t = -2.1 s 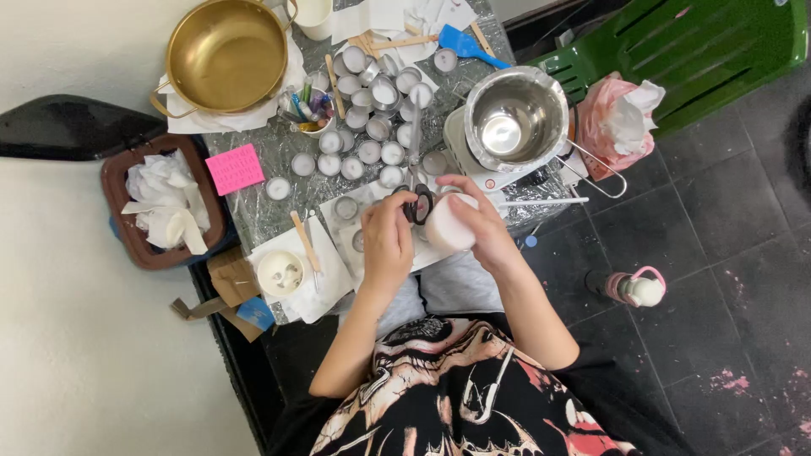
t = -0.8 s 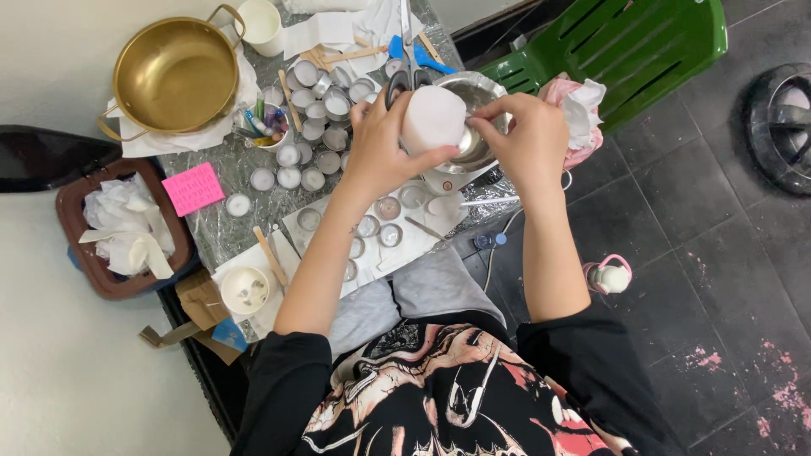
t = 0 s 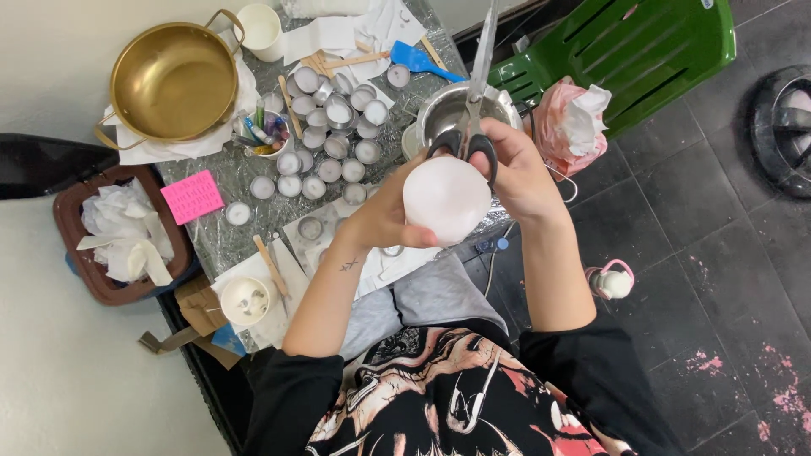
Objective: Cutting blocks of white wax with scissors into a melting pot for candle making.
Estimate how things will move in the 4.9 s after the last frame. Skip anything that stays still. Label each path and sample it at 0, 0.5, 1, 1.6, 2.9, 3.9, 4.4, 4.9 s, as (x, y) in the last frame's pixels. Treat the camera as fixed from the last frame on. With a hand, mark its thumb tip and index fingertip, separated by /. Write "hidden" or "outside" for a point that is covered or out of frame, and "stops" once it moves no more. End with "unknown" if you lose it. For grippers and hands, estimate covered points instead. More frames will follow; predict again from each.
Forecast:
white cylindrical wax block: (446, 198) (447, 204) (432, 149) (452, 147) (449, 125) (459, 124) (451, 133) (452, 119)
black-handled scissors: (471, 111) (511, 119) (511, 199) (482, 186) (484, 179) (502, 176) (483, 171) (483, 166)
left hand: (430, 238)/(452, 162) (446, 242)/(461, 155) (448, 182)/(423, 118) (466, 173)/(449, 117) (457, 135)/(448, 107) (456, 133)/(458, 102) (455, 133)/(450, 116) (458, 119)/(440, 105)
right hand: (480, 163)/(455, 139) (494, 158)/(495, 102) (492, 223)/(497, 192) (469, 216)/(473, 192) (470, 194)/(469, 209) (509, 184)/(481, 203) (461, 185)/(467, 200) (465, 171)/(471, 196)

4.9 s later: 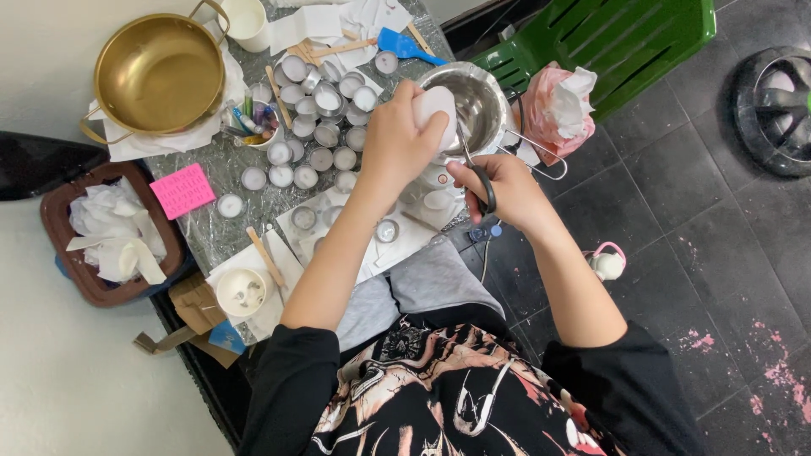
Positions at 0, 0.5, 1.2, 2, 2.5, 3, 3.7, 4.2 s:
white cylindrical wax block: (436, 115) (433, 107) (440, 98) (438, 90) (410, 93) (432, 106) (433, 116) (433, 116)
black-handled scissors: (469, 162) (480, 150) (473, 155) (481, 144) (529, 129) (523, 128) (470, 166) (468, 168)
left hand: (441, 115)/(423, 101) (434, 112)/(413, 85) (451, 105)/(426, 73) (449, 98)/(422, 64) (436, 120)/(400, 70) (423, 109)/(424, 79) (432, 128)/(413, 85) (425, 120)/(415, 92)
right hand: (450, 167)/(457, 192) (498, 137)/(460, 181) (483, 144)/(451, 181) (516, 126)/(458, 175) (505, 157)/(489, 146) (498, 153)/(497, 150) (448, 195)/(466, 195) (449, 196)/(466, 200)

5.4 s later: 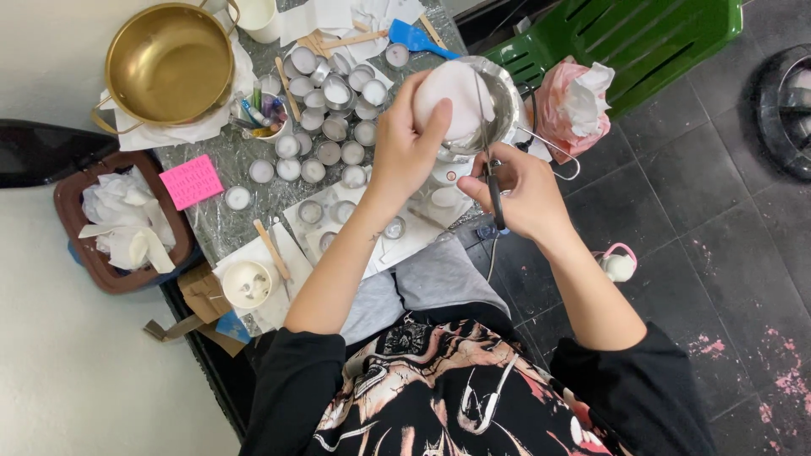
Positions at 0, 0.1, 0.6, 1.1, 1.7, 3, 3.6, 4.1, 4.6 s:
white cylindrical wax block: (452, 103) (451, 109) (442, 109) (438, 110) (440, 106) (433, 101) (437, 103) (440, 99) (436, 96)
black-handled scissors: (488, 155) (482, 154) (471, 159) (470, 162) (475, 156) (466, 169) (470, 173) stops
left hand: (448, 104)/(438, 77) (448, 110)/(435, 78) (445, 113)/(427, 86) (442, 112)/(428, 87) (469, 137)/(433, 80) (456, 109)/(421, 82) (466, 119)/(421, 81) (469, 111)/(426, 78) (449, 95)/(434, 83)
right hand: (461, 183)/(477, 174) (455, 186)/(478, 177) (449, 183)/(459, 193) (454, 179)/(455, 196) (461, 179)/(457, 187) (452, 203)/(454, 183) (455, 199)/(453, 206) (453, 194)/(449, 202) (455, 199)/(454, 209)

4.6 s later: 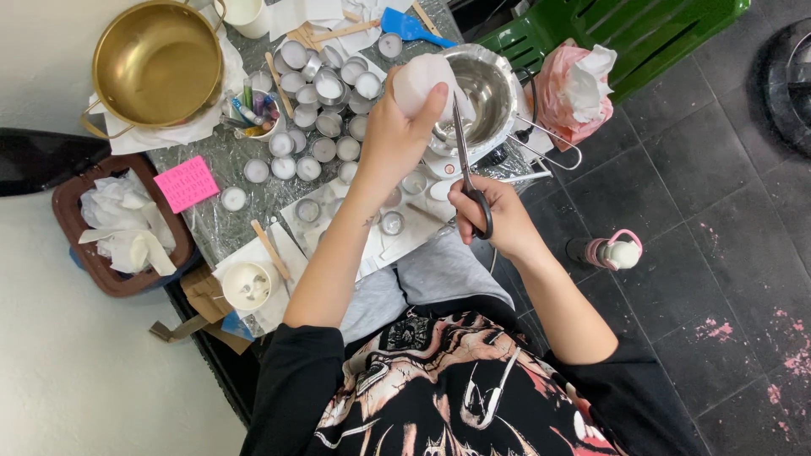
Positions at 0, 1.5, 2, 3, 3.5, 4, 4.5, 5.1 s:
white cylindrical wax block: (428, 87) (428, 102) (419, 101) (404, 106) (425, 100) (432, 99) (423, 99) (421, 99)
black-handled scissors: (465, 168) (473, 151) (477, 150) (518, 159) (514, 153) (466, 164) (458, 167) (456, 169)
left hand: (441, 87)/(426, 74) (450, 102)/(430, 92) (427, 112)/(414, 83) (401, 112)/(401, 83) (428, 114)/(407, 72) (440, 110)/(416, 80) (429, 107)/(410, 88) (432, 114)/(409, 95)
right hand: (451, 193)/(451, 203) (503, 147)/(453, 180) (522, 137)/(456, 181) (510, 182)/(491, 175) (485, 189)/(509, 152) (440, 200)/(454, 184) (438, 191)/(447, 195) (431, 206)/(456, 164)

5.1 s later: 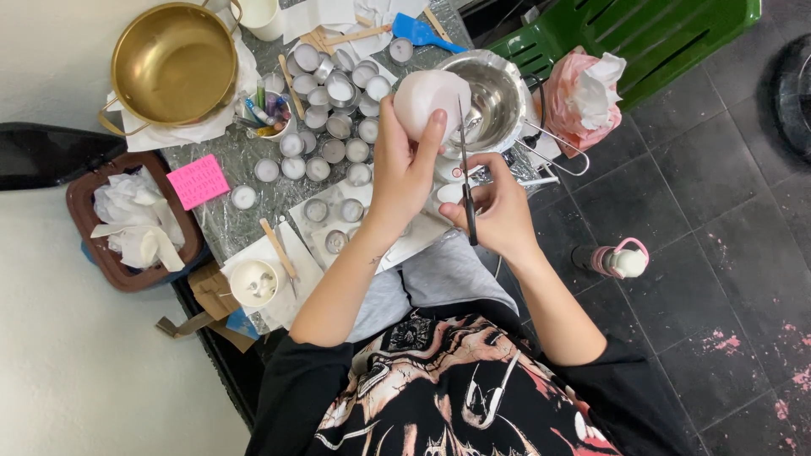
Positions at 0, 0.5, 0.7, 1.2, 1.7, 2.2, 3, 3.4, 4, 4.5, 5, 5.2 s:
white cylindrical wax block: (432, 104) (424, 100) (421, 98) (435, 117) (439, 122) (438, 118) (447, 112) (451, 109) stops
black-handled scissors: (465, 172) (456, 175) (464, 179) (463, 172) (468, 170) (467, 168) (470, 177) (478, 177) (485, 178) (473, 165) (477, 178) (477, 177)
left hand: (443, 118)/(421, 100) (431, 108)/(414, 100) (425, 108)/(403, 96) (440, 122)/(425, 116) (444, 131)/(420, 123) (444, 121)/(418, 118) (453, 127)/(423, 100) (457, 129)/(430, 98) (461, 118)/(429, 100) (455, 106)/(426, 106) (458, 116)/(429, 94) (460, 120)/(434, 96)
right hand: (440, 209)/(466, 168) (429, 201)/(443, 177) (452, 205)/(437, 200) (429, 193)/(453, 169) (437, 192)/(461, 180) (441, 189)/(456, 196) (445, 193)/(449, 200) (460, 190)/(462, 206) (457, 208)/(474, 197) (447, 195)/(462, 197) (459, 196)/(459, 206) (460, 195)/(459, 205)

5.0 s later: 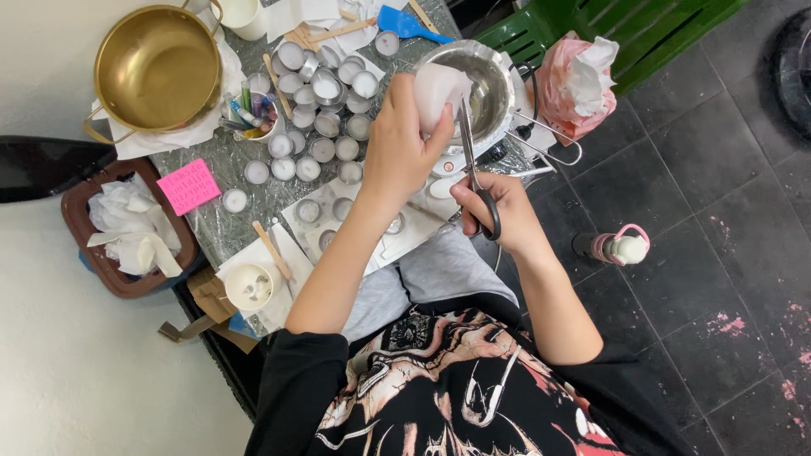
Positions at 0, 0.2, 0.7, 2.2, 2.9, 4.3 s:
white cylindrical wax block: (440, 98) (443, 97) (447, 98) (430, 85) (439, 96) (421, 102)
black-handled scissors: (471, 171) (472, 170) (481, 173) (485, 171) (476, 157) (496, 140)
left hand: (449, 108)/(418, 88) (452, 113)/(424, 89) (452, 115)/(427, 84) (433, 85)/(409, 88) (437, 95)/(420, 98) (418, 100)/(409, 99)
right hand: (453, 190)/(455, 200) (454, 189)/(454, 200) (473, 188)/(470, 205) (464, 204)/(475, 204) (455, 189)/(466, 186) (527, 135)/(488, 173)

